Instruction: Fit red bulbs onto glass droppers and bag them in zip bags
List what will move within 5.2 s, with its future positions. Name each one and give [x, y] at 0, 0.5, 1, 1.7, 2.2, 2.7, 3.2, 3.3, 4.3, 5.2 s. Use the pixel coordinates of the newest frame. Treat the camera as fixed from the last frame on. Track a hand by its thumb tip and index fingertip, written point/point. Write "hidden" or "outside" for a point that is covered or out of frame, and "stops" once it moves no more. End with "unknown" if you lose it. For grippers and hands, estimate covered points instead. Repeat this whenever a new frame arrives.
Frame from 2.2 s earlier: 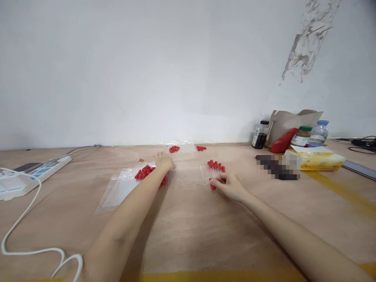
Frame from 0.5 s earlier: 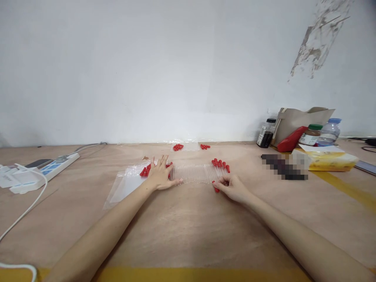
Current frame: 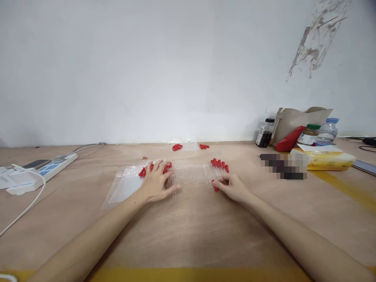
red rubber bulb: [216, 187] [214, 189] [212, 186] [211, 191] [209, 187] [206, 192] [207, 195] [206, 196] [205, 198] [227, 160]
clear glass dropper tube: hidden hidden [172, 179] [191, 193] [194, 193] [195, 193] [196, 195] [196, 195] [195, 197] [221, 178]
left hand: [178, 186]/[174, 175] [176, 185]/[168, 190] [172, 181]/[167, 190] [190, 195]/[187, 193] [191, 193]/[190, 195] [192, 194]/[195, 194] [192, 196]/[196, 196] [192, 197]/[196, 197] [193, 197]/[196, 201] [193, 200]/[197, 181]
right hand: [215, 183]/[217, 190] [213, 185]/[216, 192] [213, 183]/[217, 189] [210, 194]/[208, 193] [208, 190]/[207, 189] [205, 196]/[201, 195] [204, 198]/[202, 198] [204, 198]/[201, 198] [203, 200]/[202, 201] [224, 159]/[225, 155]

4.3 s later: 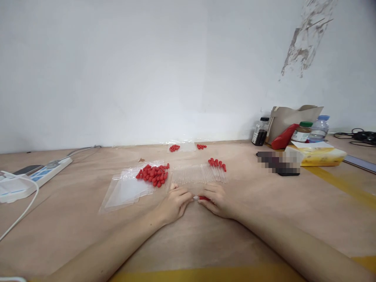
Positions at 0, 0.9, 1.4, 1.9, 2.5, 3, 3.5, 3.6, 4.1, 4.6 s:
red rubber bulb: [203, 198] [224, 160] [218, 157] [225, 168] hidden hidden hidden hidden hidden hidden
clear glass dropper tube: [193, 197] [219, 177] [220, 171] [226, 176] hidden hidden hidden hidden hidden hidden
red rubber bulb: hidden hidden hidden hidden [229, 170] [230, 166] [230, 165] [230, 165] [203, 188] [205, 191]
left hand: [191, 198]/[194, 202] [191, 201]/[194, 182] [191, 202]/[196, 188] [189, 197]/[187, 199] [170, 182]/[169, 178] [171, 176]/[171, 175] [184, 188]/[183, 190] [183, 190]/[185, 190] [186, 191]/[190, 192] [185, 193]/[194, 190]
right hand: [201, 200]/[200, 201] [220, 159]/[221, 154] [213, 158]/[215, 157] [222, 164]/[227, 168] [229, 164]/[228, 165] [233, 163]/[229, 168] unknown

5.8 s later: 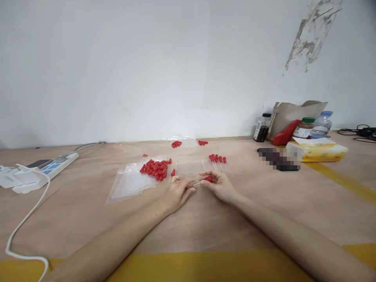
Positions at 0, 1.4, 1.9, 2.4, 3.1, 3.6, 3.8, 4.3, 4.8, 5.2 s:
red rubber bulb: [207, 179] [225, 159] stops
clear glass dropper tube: [196, 183] [227, 170] [227, 170] [227, 170] [227, 170] hidden hidden hidden hidden hidden
red rubber bulb: hidden [168, 170] [185, 187] [183, 184] [183, 182] [183, 180] [185, 180] [186, 185] [188, 189] [188, 190]
clear glass dropper tube: hidden hidden hidden [233, 162] [236, 160] [203, 173] [196, 179] [197, 184] [198, 187] [199, 189]
left hand: [193, 190]/[197, 180] [171, 172]/[168, 173] [180, 190]/[184, 188] [185, 184]/[186, 186] [184, 184]/[186, 184] [185, 182]/[187, 180] [187, 183]/[188, 181] [189, 186]/[191, 185] [192, 190]/[193, 190] [193, 191]/[194, 191]
right hand: [201, 182]/[200, 177] [228, 160]/[231, 160] unknown

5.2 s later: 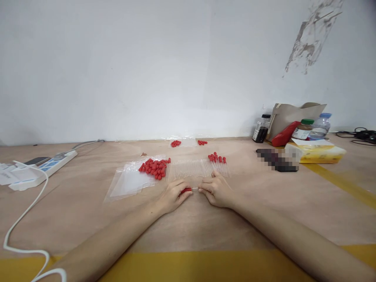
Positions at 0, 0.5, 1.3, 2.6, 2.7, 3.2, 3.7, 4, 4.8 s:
red rubber bulb: [187, 190] [187, 189] [189, 177] [233, 164] [233, 164] [230, 167] [229, 162] hidden hidden
clear glass dropper tube: [197, 189] [197, 188] [201, 180] hidden hidden hidden hidden hidden hidden
red rubber bulb: hidden hidden hidden hidden hidden hidden [185, 179] [184, 181] [188, 189]
clear glass dropper tube: hidden hidden hidden hidden hidden hidden hidden [197, 179] [197, 186]
left hand: [192, 191]/[192, 191] [191, 192]/[191, 188] [185, 184]/[184, 177] [171, 156]/[166, 155] [171, 157]/[166, 156] [175, 154]/[171, 154] [186, 183]/[188, 180] [187, 183]/[188, 181] [191, 190]/[191, 191]
right hand: [201, 189]/[201, 192] [202, 189]/[201, 190] [207, 180]/[209, 183] [228, 166]/[231, 169] [228, 167]/[231, 169] [229, 168]/[231, 171] [224, 164]/[224, 166] [205, 180]/[199, 178] [202, 186]/[198, 187]

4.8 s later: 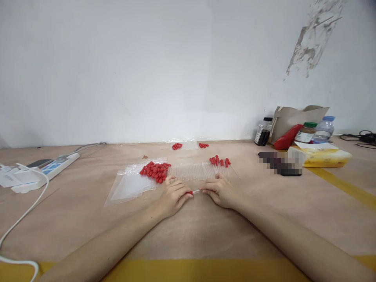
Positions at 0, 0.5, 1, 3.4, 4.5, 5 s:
red rubber bulb: [189, 193] [189, 192] [189, 192] [234, 157] hidden hidden
red rubber bulb: hidden hidden hidden [170, 162] [186, 182] [187, 187]
left hand: [192, 194]/[192, 195] [192, 194]/[192, 195] [192, 195]/[191, 193] [173, 158]/[172, 157] [187, 184]/[190, 181] [190, 188]/[191, 190]
right hand: [204, 190]/[200, 191] [204, 191]/[200, 195] [203, 192]/[202, 193] [231, 160]/[231, 158] [204, 183]/[201, 185] [203, 187]/[198, 189]

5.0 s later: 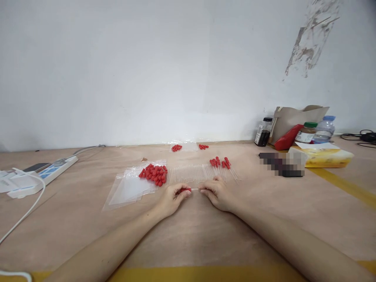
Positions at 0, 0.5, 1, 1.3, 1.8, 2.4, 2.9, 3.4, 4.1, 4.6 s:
red rubber bulb: [187, 190] [188, 193] [188, 195] [186, 191] [186, 191] [232, 166] [228, 166] [227, 169] hidden hidden
left hand: [190, 191]/[191, 193] [192, 195]/[193, 196] [193, 196]/[194, 196] [191, 191]/[191, 190] [189, 193]/[191, 189] [187, 195]/[189, 194] [187, 194]/[189, 196] [187, 195]/[189, 196] [167, 175]/[160, 178] [180, 189]/[178, 189]
right hand: [203, 190]/[199, 192] [206, 190]/[201, 193] [202, 193]/[200, 195] [201, 190]/[198, 191] [202, 191]/[201, 193] [226, 166]/[230, 172] [225, 170]/[225, 172] [225, 170]/[227, 174] [222, 168]/[225, 174] [215, 178]/[212, 180]

